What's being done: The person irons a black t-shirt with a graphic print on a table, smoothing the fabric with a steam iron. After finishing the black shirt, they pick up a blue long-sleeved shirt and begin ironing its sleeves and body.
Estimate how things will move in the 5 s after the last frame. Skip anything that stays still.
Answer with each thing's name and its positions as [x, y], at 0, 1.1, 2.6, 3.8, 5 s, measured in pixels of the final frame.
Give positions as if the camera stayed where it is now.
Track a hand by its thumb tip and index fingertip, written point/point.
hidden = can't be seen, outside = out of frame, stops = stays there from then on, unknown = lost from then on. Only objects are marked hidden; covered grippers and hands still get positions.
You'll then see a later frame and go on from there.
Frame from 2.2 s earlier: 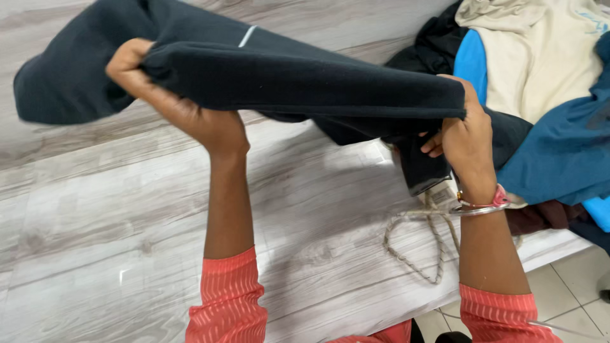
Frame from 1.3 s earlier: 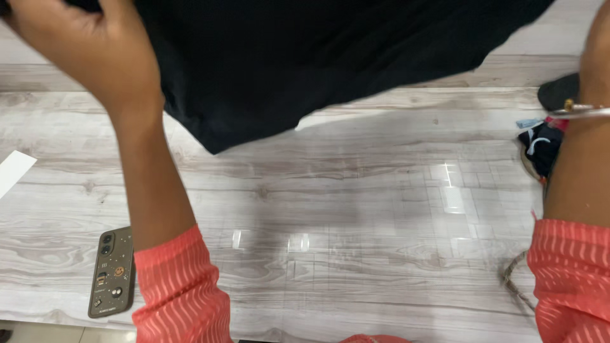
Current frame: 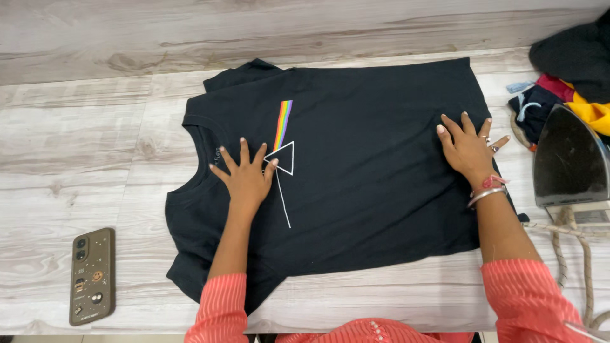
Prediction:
black Pink Floyd t-shirt: [343, 171] [357, 141] [365, 164] stops
corded iron with white handle: [570, 162] [570, 162] [572, 168] [498, 142] [404, 119]
left hand: [273, 161]/[261, 145] [276, 175]/[259, 155] [336, 176]/[328, 156] [328, 190]/[323, 167] [296, 173]/[284, 153]
right hand: [441, 129]/[444, 117] [471, 164]/[489, 144] [574, 171]/outside [488, 120]/[475, 110] [396, 96]/[389, 95]

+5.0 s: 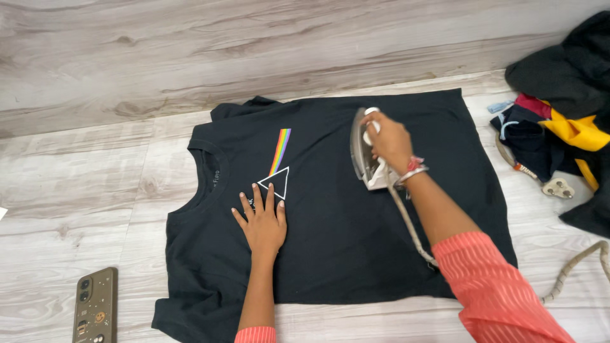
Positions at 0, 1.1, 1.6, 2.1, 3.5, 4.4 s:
corded iron with white handle: [372, 148] [430, 128] [366, 196] [417, 157] [451, 129] [467, 195]
left hand: [281, 203]/[269, 185] [289, 203]/[277, 184] [317, 140]/[314, 123] [309, 127]/[308, 111] [381, 116]/[375, 95] [368, 189]/[361, 169]
right hand: [368, 125]/[362, 124] [426, 94]/[421, 92] [362, 175]/[350, 171] [415, 130]/[405, 128] [450, 108]/[437, 104] [467, 178]/[456, 167]

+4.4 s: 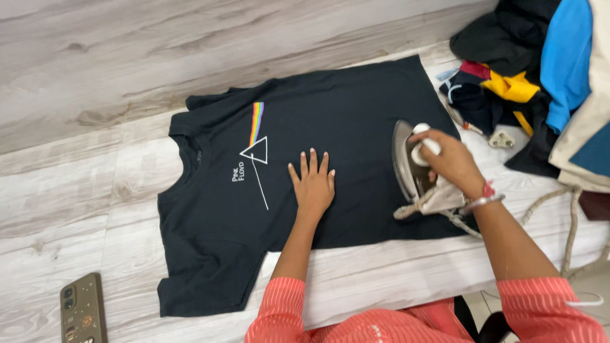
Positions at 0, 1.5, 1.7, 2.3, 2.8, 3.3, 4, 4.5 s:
corded iron with white handle: [421, 167] [404, 151] [392, 157] [309, 189] [322, 156] [262, 210] [248, 194] [279, 180]
left hand: [336, 173]/[328, 154] [317, 190]/[313, 170] [314, 197]/[310, 176] [233, 218]/[221, 203] [220, 241]/[209, 224] [211, 251]/[201, 234] [200, 261]/[191, 243] [180, 274]/[169, 255]
right hand: [419, 151]/[410, 142] [399, 130]/[391, 123] [391, 142]/[382, 136] [305, 175]/[292, 165] [315, 136]/[308, 130] [252, 195]/[244, 193] [233, 186]/[227, 188] [266, 169]/[258, 172]

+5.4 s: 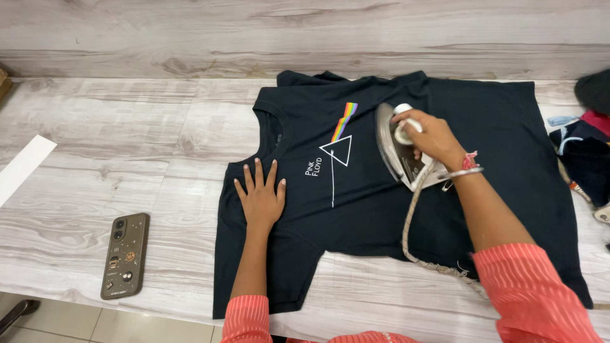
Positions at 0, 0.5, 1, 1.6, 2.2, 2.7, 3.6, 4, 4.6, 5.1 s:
black Pink Floyd t-shirt: [386, 176] [386, 176] [386, 176] [386, 176] [386, 176] [386, 176] [382, 192] [396, 142] [370, 168] [370, 168]
corded iron with white handle: [408, 148] [434, 164] [323, 166] [371, 138] [303, 184] [326, 149] [361, 168] [362, 178] [366, 174] [302, 171]
left hand: [282, 181]/[273, 161] [270, 177]/[263, 161] [300, 207]/[285, 183] [297, 208]/[288, 185] [263, 204]/[261, 185] [260, 204]/[259, 186] [269, 140]/[266, 136] [286, 87]/[286, 79] [271, 158]/[264, 140] [269, 190]/[251, 173]
right hand: [403, 125]/[396, 122] [428, 140]/[418, 137] [316, 151]/[306, 134] [366, 116]/[361, 104] [296, 161]/[285, 151] [313, 134]/[304, 127] [354, 152]/[345, 144] [352, 166]/[343, 160] [353, 163]/[345, 156] [291, 154]/[283, 135]

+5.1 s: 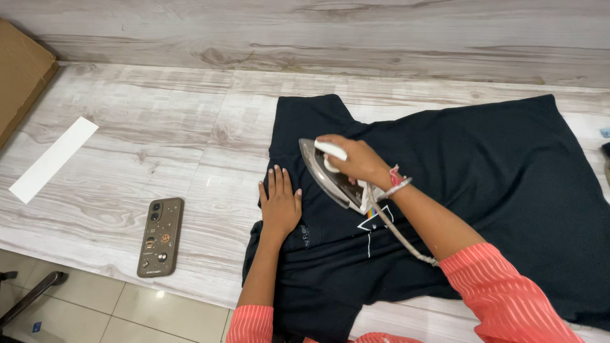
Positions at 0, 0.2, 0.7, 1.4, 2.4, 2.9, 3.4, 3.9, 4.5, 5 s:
black Pink Floyd t-shirt: [419, 186] [419, 186] [419, 186] [419, 186] [419, 186] [405, 194] [398, 180] [398, 180] [405, 173] [402, 177]
corded iron with white handle: [338, 174] [354, 144] [329, 134] [314, 142] [350, 151] [401, 165] [438, 154] [460, 153] [522, 179] [554, 161]
left hand: [299, 189]/[283, 170] [300, 188]/[282, 169] [299, 187]/[282, 167] [297, 190]/[279, 171] [290, 140]/[285, 124] [278, 124]/[271, 110] [351, 141]/[339, 121] [337, 129]/[328, 111] [397, 135]/[394, 122] [396, 183]/[388, 154]
right hand: [330, 156]/[322, 136] [342, 126]/[340, 107] [319, 116]/[313, 100] [297, 124]/[288, 124] [342, 133]/[334, 137] [394, 142]/[384, 142] [433, 134]/[424, 131] [460, 130]/[450, 131] [520, 148]/[507, 149] [541, 132]/[533, 127]

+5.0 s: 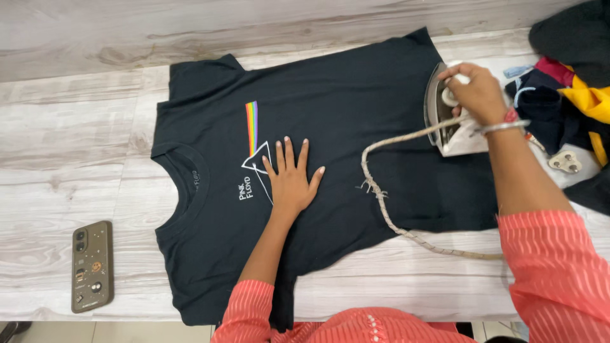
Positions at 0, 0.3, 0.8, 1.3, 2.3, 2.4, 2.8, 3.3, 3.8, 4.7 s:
corded iron with white handle: [457, 111] [346, 175] [414, 139] [369, 124] [417, 135] [431, 115] [398, 109] [436, 90] [528, 125] [537, 120]
left hand: [323, 164]/[308, 137] [297, 170]/[276, 143] [289, 170]/[273, 147] [281, 178]/[264, 158] [361, 140]/[358, 117] [362, 146]/[361, 123] [370, 161]/[371, 137] stops
right hand: [441, 86]/[434, 83] [345, 151]/[334, 145] [399, 113]/[389, 109] [360, 103]/[352, 98] [410, 113]/[401, 107] [423, 90]/[415, 84] [392, 90]/[381, 87] [449, 61]/[447, 43] [571, 98]/[555, 82] [485, 99]/[490, 99]

